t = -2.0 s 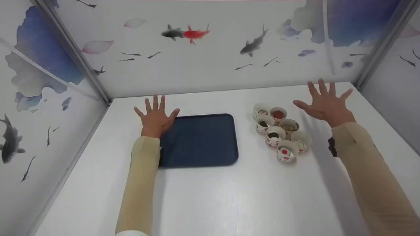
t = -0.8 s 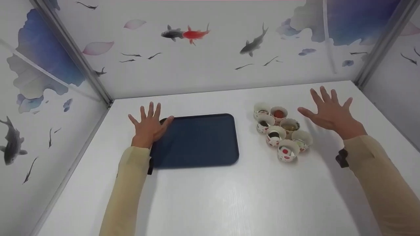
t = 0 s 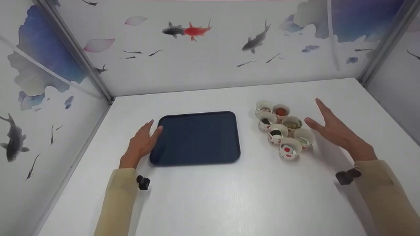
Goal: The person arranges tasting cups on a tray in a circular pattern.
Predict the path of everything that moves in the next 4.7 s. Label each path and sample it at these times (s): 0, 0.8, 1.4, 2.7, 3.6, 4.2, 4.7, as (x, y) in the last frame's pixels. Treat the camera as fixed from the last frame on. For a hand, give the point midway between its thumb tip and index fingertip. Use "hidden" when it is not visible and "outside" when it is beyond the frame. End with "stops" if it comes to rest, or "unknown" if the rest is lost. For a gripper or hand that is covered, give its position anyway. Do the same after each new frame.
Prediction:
patterned paper cup with pale white-green contents: (304, 138) (304, 138) (304, 138) (306, 129) (286, 120) (265, 112) (243, 114)
left hand: (161, 125) (156, 137) (157, 143) stops
right hand: (313, 110) (309, 127) (305, 137) (306, 129) (287, 121) (266, 114) (244, 114)

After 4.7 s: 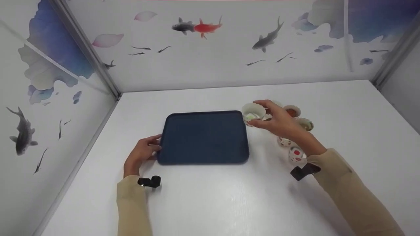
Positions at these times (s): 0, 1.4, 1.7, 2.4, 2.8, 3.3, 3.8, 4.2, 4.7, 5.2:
patterned paper cup with pale white-green contents: (253, 114) (218, 119) (215, 120) (209, 120) (206, 118) stops
right hand: (254, 114) (220, 120) (217, 121) (210, 121) (209, 120) (209, 118) (210, 117) (215, 115) (213, 113) (216, 120)

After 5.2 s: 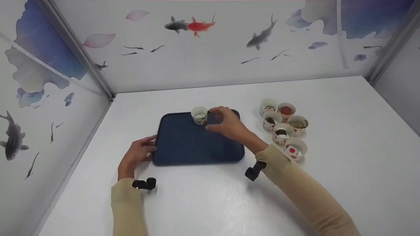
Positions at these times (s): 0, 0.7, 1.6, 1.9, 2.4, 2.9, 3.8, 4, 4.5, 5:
patterned paper cup with red and white contents: (295, 149) (295, 149) (295, 149) (295, 149) (295, 149) (295, 150) (292, 149) (286, 148) (275, 145) (262, 143)
right hand: (212, 120) (230, 133) (268, 139) (283, 140) (295, 143) (292, 147) (289, 148) (285, 147) (275, 144) (262, 143)

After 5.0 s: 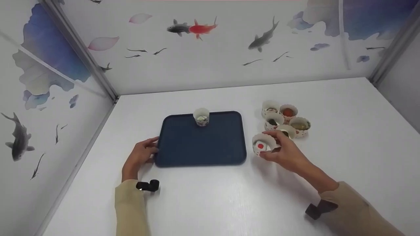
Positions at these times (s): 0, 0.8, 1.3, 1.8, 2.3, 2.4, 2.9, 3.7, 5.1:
patterned paper cup with red and white contents: (264, 145) (242, 138) (231, 136) (224, 132) (217, 127) (216, 127) stops
right hand: (264, 145) (244, 138) (233, 135) (226, 131) (219, 127) (218, 126) (218, 123) (218, 123) (237, 118)

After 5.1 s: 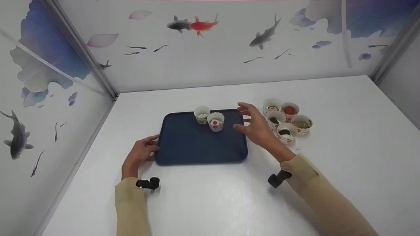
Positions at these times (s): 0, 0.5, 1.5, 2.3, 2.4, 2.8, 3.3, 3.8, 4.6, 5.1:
patterned paper cup with yellow-brown contents: (301, 125) (301, 125) (301, 125) (301, 125) (301, 125) (302, 125) (302, 124) (303, 124) (306, 117) (297, 116)
right hand: (239, 116) (259, 116) (301, 113) (309, 121) (308, 122) (304, 124) (302, 123) (301, 123) (305, 115) (297, 115)

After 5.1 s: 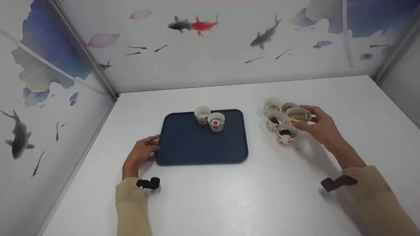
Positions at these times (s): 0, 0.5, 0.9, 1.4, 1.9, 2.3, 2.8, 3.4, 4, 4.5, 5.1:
patterned paper cup with yellow-brown contents: (298, 117) (288, 121) (277, 125) (254, 127) (236, 135) (228, 137) (222, 136) stops
right hand: (298, 115) (288, 120) (277, 124) (255, 127) (239, 133) (230, 135) (224, 135) (222, 135) (222, 134) (229, 135) (246, 132)

